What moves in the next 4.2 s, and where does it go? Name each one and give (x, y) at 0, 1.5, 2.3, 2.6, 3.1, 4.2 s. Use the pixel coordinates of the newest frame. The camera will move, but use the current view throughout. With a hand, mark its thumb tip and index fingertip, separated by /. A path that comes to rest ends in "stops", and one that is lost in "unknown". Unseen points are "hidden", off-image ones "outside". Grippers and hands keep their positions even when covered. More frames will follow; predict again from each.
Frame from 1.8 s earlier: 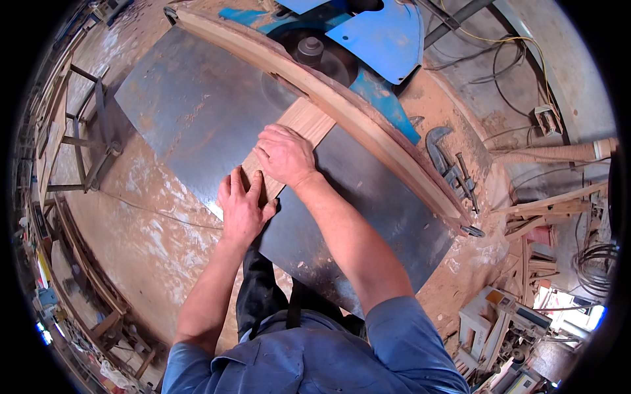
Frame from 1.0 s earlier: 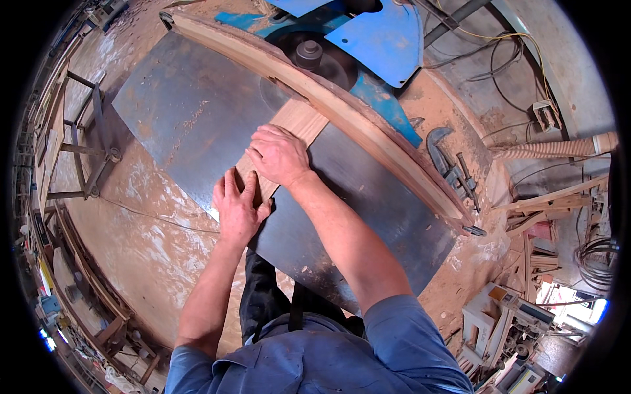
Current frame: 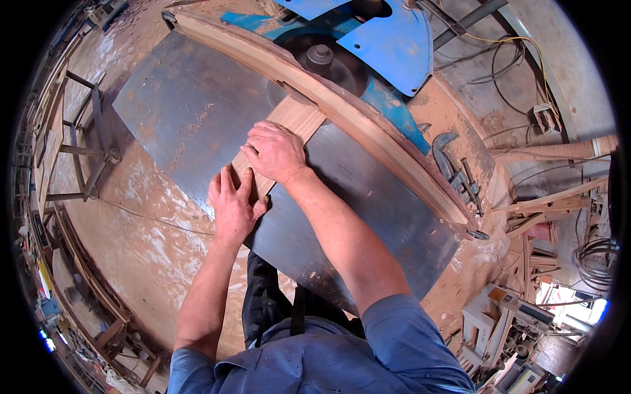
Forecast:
short wooden board with a dark knot: (273, 147) (261, 136) (256, 132) (252, 131) (223, 147) (269, 296)
left hand: (261, 200)/(249, 169) (249, 191)/(237, 159) (245, 187)/(234, 155) (241, 184)/(229, 153) (206, 200)/(194, 173) (220, 268)/(219, 259)

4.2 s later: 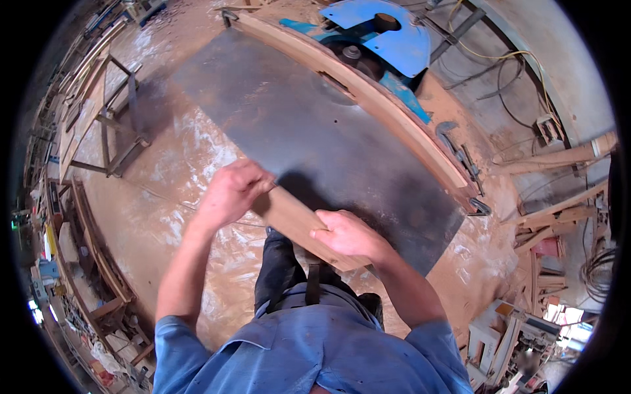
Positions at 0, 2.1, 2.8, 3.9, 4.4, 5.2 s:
short wooden board with a dark knot: (301, 223) (332, 139) (323, 132) (313, 124) (309, 119) (303, 114)
left hand: (266, 185)/(267, 177) (314, 186)/(308, 161) (304, 178)/(297, 152) (294, 168)/(288, 143) (290, 163)/(284, 139) (283, 158)/(277, 134)
right hand: (315, 233)/(321, 227) (317, 135)/(318, 130) (306, 127)/(307, 122) (295, 119)/(297, 115) (290, 115)/(293, 110) (284, 110)/(287, 107)

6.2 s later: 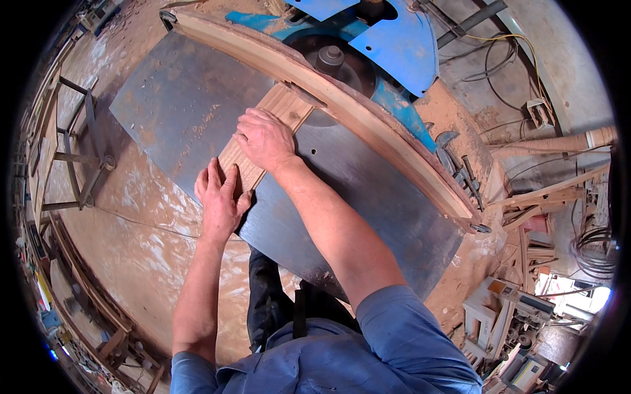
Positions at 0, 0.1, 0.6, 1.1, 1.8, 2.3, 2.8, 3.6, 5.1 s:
short wooden board with a dark knot: (261, 136) (261, 136) (236, 123) (182, 246) outside outside outside (113, 329) hidden
left hand: (246, 195)/(234, 167) (245, 195)/(233, 166) (223, 179)/(211, 149) (200, 302)/(172, 285) outside outside outside (135, 368)/(133, 364) outside
right hand: (237, 135)/(241, 127) (237, 134)/(240, 127) (216, 121)/(220, 111) (206, 202)/(208, 197) (177, 382)/(175, 380) (207, 372)/(208, 369) outside (116, 331)/(121, 330) (101, 263)/(104, 264)

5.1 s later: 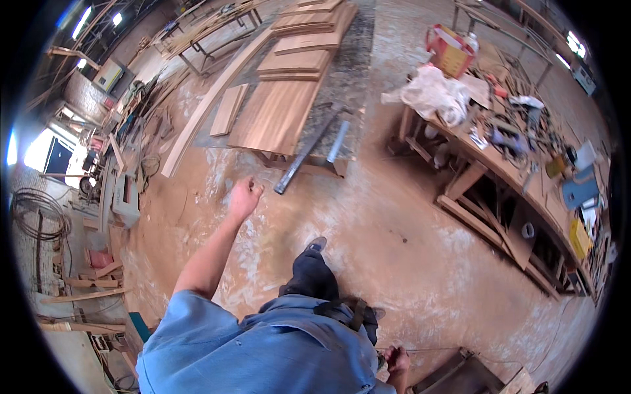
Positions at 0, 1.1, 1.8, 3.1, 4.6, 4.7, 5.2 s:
short plain wooden board: (228, 108) (255, 132) (197, 348) (159, 375) (169, 386) stops
left hand: (260, 182)/(253, 174) (236, 151)/(251, 145) (191, 317)/(204, 336) (161, 361)/(166, 373) (173, 371)/(177, 384) stops
right hand: (402, 344)/(393, 345) (298, 340)/(298, 337) (169, 302)/(172, 298) (167, 378)/(169, 381) (175, 391)/(176, 391) (175, 391)/(176, 391) unknown

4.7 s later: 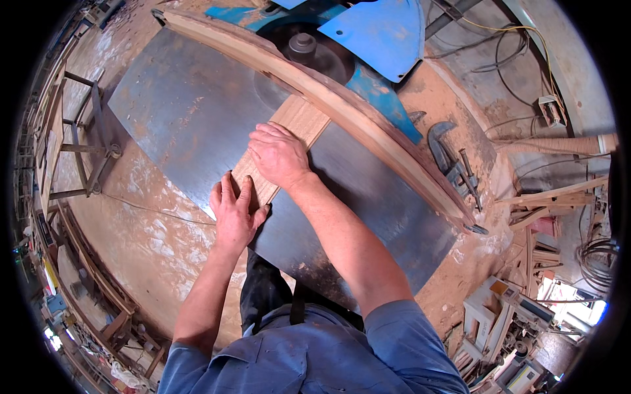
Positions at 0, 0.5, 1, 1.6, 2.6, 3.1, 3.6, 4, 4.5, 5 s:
short plain wooden board: (278, 150) (274, 147) (266, 140) (255, 133) (245, 127) (227, 118) (226, 201) (238, 260) (224, 273) (235, 298)
left hand: (263, 210)/(248, 179) (260, 206)/(243, 175) (251, 198)/(235, 168) (241, 191)/(225, 160) (234, 184)/(217, 154) (218, 171)/(202, 143) (233, 261)/(205, 235) (193, 235)/(181, 227) (178, 258)/(174, 257) (187, 282)/(182, 278)

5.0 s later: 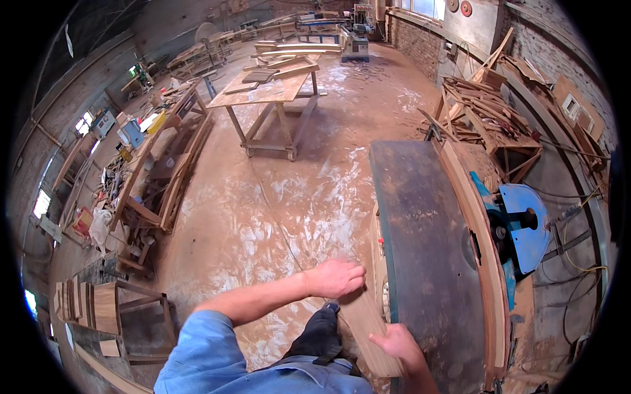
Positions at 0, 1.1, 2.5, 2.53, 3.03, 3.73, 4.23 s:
short plain wooden board: (366, 323) (399, 319) (450, 290) (450, 290) (449, 281) (447, 272) (447, 267)
left hand: (355, 286)/(356, 281) (309, 250)/(308, 244) (425, 315)/(433, 293) (425, 315)/(433, 292) (421, 305)/(430, 282) (419, 294)/(428, 272) (419, 289)/(427, 267)
right hand: (370, 336)/(377, 333) (403, 324)/(400, 317) (446, 282)/(446, 279) (446, 281)/(446, 278) (444, 270)/(445, 268) (444, 260)/(444, 260) (443, 256)/(442, 255)

